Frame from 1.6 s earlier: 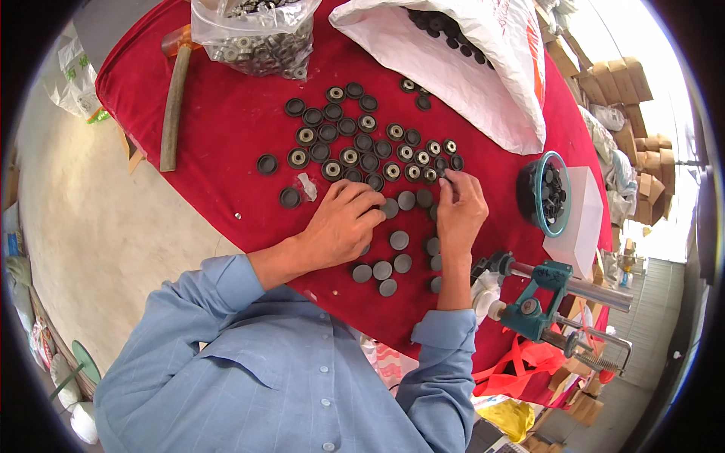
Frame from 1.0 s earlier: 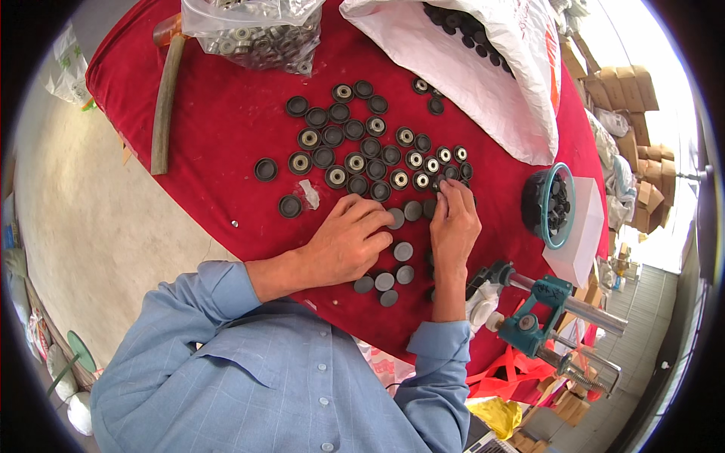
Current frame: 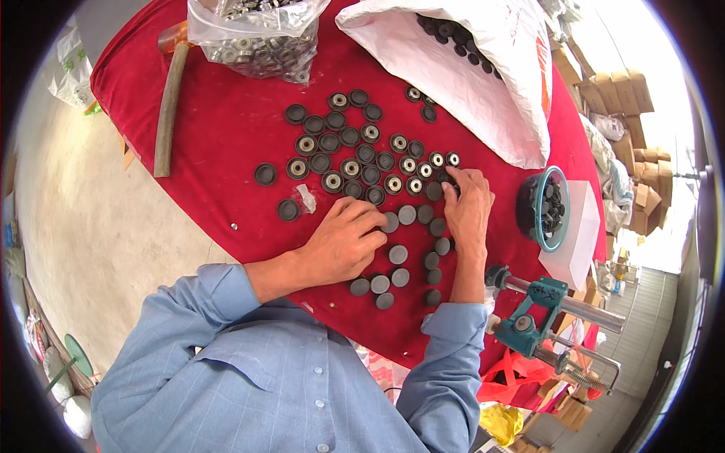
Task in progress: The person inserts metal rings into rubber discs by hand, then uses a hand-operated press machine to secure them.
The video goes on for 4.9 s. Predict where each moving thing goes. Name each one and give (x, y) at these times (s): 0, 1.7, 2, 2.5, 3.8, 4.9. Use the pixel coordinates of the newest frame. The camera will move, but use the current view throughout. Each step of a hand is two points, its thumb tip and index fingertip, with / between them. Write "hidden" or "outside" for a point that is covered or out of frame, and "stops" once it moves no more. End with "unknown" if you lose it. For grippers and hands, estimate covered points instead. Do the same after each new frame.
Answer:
black rubber disc: (428, 114) (428, 114) (428, 114) (428, 114) (410, 106) (412, 106)
black rubber disc: (447, 178) (455, 163) stops
left hand: (369, 246)/(379, 241) (370, 248)/(382, 242) (371, 254)/(381, 245) (371, 256)/(383, 247) (374, 254)/(382, 244) (300, 122)/(301, 102)
right hand: (447, 188)/(450, 169) (476, 157)/(471, 138) (460, 92)/(471, 84) (444, 128)/(450, 114) (421, 127)/(417, 108) (425, 125)/(432, 113)

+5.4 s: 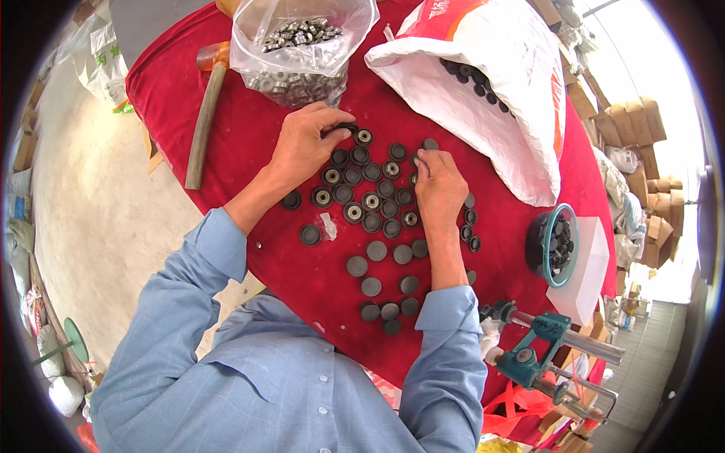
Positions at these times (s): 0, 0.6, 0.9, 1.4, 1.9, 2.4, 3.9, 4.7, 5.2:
black rubber disc: (346, 128) (351, 124) (358, 124) (367, 136) stops
black rubber disc: (398, 151) (398, 151) (398, 151) (398, 151) (397, 150) (403, 165) (393, 170) stops
black rubber disc: (291, 199) (291, 199) (291, 199) (291, 199) (291, 199) (291, 199) (334, 171) stops
black rubber disc: (470, 216) (470, 216) (470, 216) (470, 216) (470, 216) (470, 216) (470, 216) (466, 213) (449, 198)
left hand: (346, 134)/(350, 118) (349, 129)/(354, 117) (352, 129)/(358, 117) (354, 146)/(368, 135) (351, 163)/(369, 135) (351, 153)/(358, 125) (321, 184)/(333, 174) (307, 190)/(332, 178) (309, 193)/(332, 181)
right hand: (420, 160)/(423, 151) (421, 161)/(425, 153) (422, 181)/(421, 159) (421, 181)/(419, 157) (399, 156)/(403, 136) (399, 163)/(403, 152) (499, 223)/(500, 213) (461, 218)/(471, 207) (455, 201)/(456, 192)

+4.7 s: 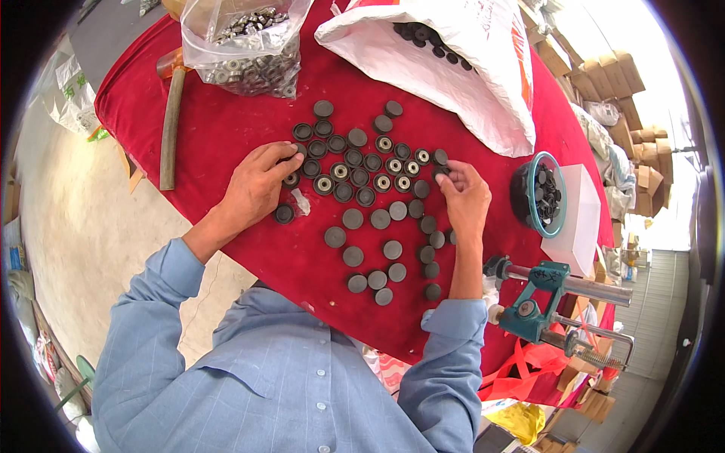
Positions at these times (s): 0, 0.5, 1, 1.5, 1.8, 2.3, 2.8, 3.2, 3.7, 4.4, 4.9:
black rubber disc: (442, 171) (421, 157) stops
black rubber disc: hidden hidden hidden (450, 176) (452, 159) (384, 146) stops
black rubber disc: (454, 201) (454, 201) (454, 201) (454, 201) (454, 201) (454, 201) (454, 201) (454, 200) (428, 170) (411, 166) (412, 169)
right hand: (439, 178)/(447, 167) (429, 162)/(428, 152) (427, 177)/(424, 158) (445, 178)/(455, 167) (452, 160)/(456, 151) (391, 152)/(390, 141) (394, 172)/(389, 147) (457, 202)/(466, 187) (431, 177)/(436, 168) (422, 186)/(416, 168) (447, 191)/(446, 166)

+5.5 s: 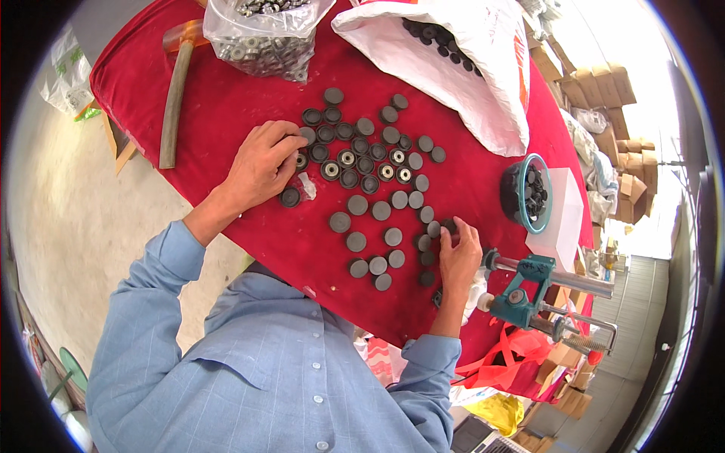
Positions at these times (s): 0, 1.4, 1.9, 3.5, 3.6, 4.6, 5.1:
black rubber disc: (290, 197) (273, 152) (277, 153) (317, 153) (318, 153) (294, 155) (298, 156)
black rubber disc: (349, 178) (340, 179) (328, 168) stops
black rubber disc: (369, 183) (369, 183) (369, 183) (369, 183) (369, 183) (369, 183) (352, 186)
left hand: (292, 153)/(302, 141) (284, 142)/(293, 133) (288, 147)/(293, 139) (313, 162)/(322, 144) (314, 162)/(322, 144) (287, 161)/(297, 148) (282, 178)/(301, 162)
right hand: (445, 231)/(456, 220) (339, 184)/(348, 169) (334, 178)/(335, 168) (389, 181)/(389, 168) (389, 183)/(389, 169) (386, 200)/(387, 171) (358, 188)/(365, 175)

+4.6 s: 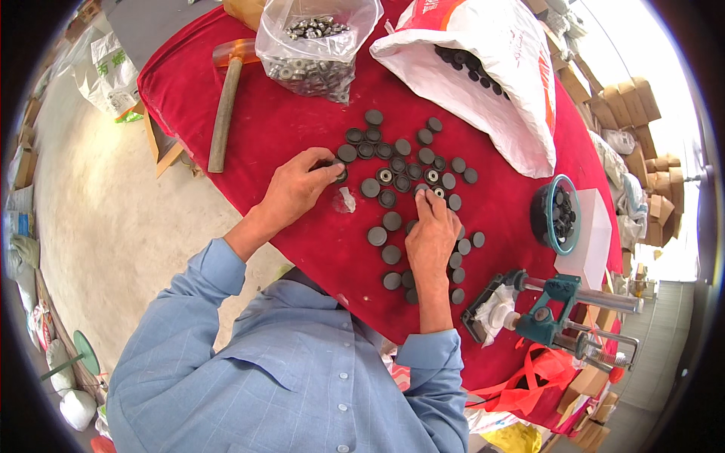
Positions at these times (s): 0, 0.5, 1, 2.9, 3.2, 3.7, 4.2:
black rubber disc: (387, 198) (390, 201) (400, 180) (384, 179) stops
black rubber disc: hidden hidden hidden (455, 198) (442, 195) stops
left hand: (330, 176)/(340, 165) (324, 192)/(343, 178) (328, 196)/(344, 177) (341, 191)/(358, 158) stops
right hand: (421, 219)/(422, 192) (395, 206)/(402, 194) (396, 187)/(404, 174) (445, 200)/(454, 194) (448, 199)/(452, 191) (443, 199)/(447, 190) (438, 217)/(440, 195)

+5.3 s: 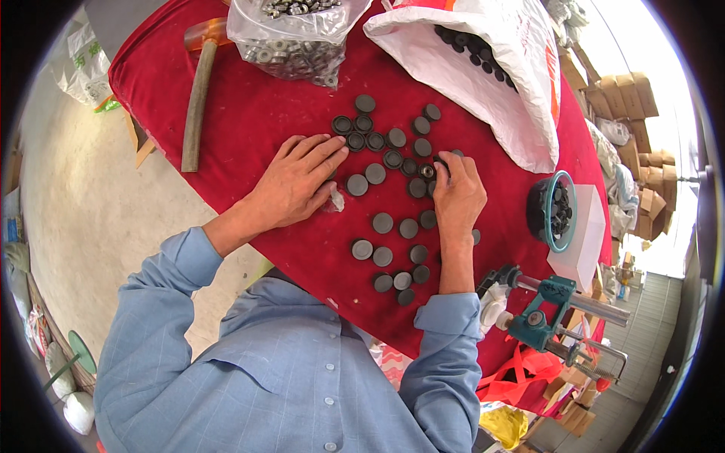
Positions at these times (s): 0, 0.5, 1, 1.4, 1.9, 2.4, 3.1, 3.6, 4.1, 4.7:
handful of black rubber discs: (401, 163) (401, 163) (401, 163) (401, 163) (399, 161) (390, 158) (372, 137) (413, 150) (511, 235) (438, 236)
handful of black rubber discs: (357, 133) (357, 133) (357, 133) (357, 133) (354, 132) (348, 130) (357, 135) (351, 123) (363, 136) (434, 233)
right hand: (439, 167)/(444, 156) (431, 174)/(433, 165) (431, 195)/(429, 172) (426, 199)/(425, 174) (400, 172)/(412, 155) (385, 168)/(393, 147) (369, 150)/(374, 139) (404, 143)/(408, 143) (525, 234)/(521, 215) (457, 224)/(445, 210)

